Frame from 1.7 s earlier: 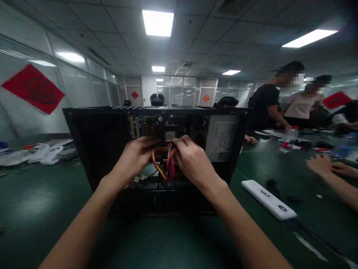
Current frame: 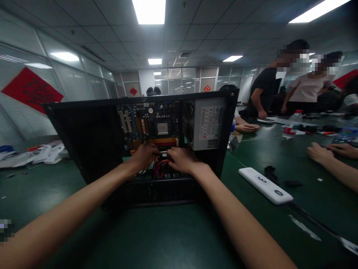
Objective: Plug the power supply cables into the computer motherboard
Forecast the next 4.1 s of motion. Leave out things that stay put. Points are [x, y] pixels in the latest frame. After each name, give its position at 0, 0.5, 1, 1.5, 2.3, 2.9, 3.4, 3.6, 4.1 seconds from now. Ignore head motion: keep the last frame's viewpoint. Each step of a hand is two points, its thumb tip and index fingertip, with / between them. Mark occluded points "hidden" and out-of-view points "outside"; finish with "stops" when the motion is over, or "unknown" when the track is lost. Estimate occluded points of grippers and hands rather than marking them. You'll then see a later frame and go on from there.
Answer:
right hand: [170, 162]/[169, 158] [170, 163]/[169, 158] [169, 163]/[169, 159] [166, 155]/[162, 152] [167, 153]/[161, 146] [167, 157]/[167, 154] [168, 155]/[165, 148] [169, 154]/[169, 156] [171, 154]/[169, 153]

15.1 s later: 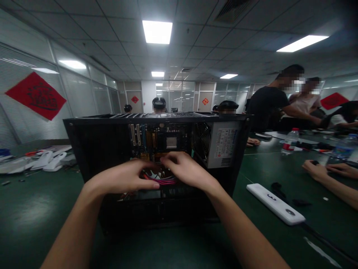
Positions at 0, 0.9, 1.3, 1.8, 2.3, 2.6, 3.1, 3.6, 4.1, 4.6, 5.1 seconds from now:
multicolored power cable bundle with black connector: [159, 176] [174, 176] [175, 173] [171, 174] [175, 171] [177, 173] [170, 167] [173, 177] [171, 179] stops
left hand: [159, 186]/[162, 170] [172, 178]/[174, 152] [163, 172]/[169, 146] [164, 174]/[173, 147] [167, 169]/[169, 142] [165, 167]/[171, 148] [161, 157]/[166, 147] [167, 168]/[171, 165] [166, 171]/[169, 170] [165, 169]/[168, 167] [166, 168]/[168, 170]
right hand: [161, 159]/[161, 166] [167, 165]/[171, 173] [169, 157]/[171, 165] [165, 160]/[166, 167] [168, 153]/[169, 162] [170, 155]/[173, 166] [178, 156]/[168, 143] [186, 172]/[181, 170] [180, 174]/[176, 171] [178, 174]/[175, 169] [177, 171]/[173, 169]

